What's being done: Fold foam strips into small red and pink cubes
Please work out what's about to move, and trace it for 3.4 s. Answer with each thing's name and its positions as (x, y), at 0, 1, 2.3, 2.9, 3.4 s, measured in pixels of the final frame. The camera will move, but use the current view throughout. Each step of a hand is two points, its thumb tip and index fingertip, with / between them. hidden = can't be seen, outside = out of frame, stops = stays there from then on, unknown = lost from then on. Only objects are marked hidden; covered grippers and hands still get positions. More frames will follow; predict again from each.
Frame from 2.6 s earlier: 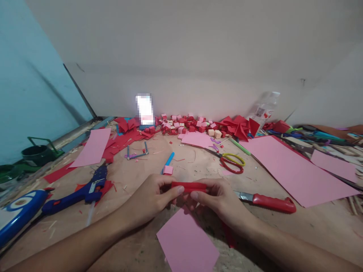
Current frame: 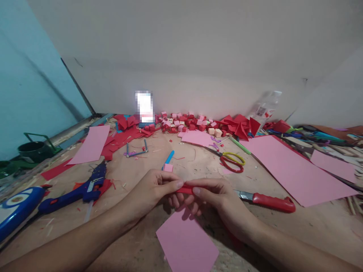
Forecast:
left hand: (189, 182)/(185, 199) (186, 184)/(179, 202) (187, 192)/(186, 208) (189, 193)/(186, 208) (186, 190)/(181, 209)
right hand: (189, 188)/(180, 188) (188, 185)/(185, 199) (185, 191)/(183, 207) (186, 189)/(187, 204) (186, 186)/(189, 206)

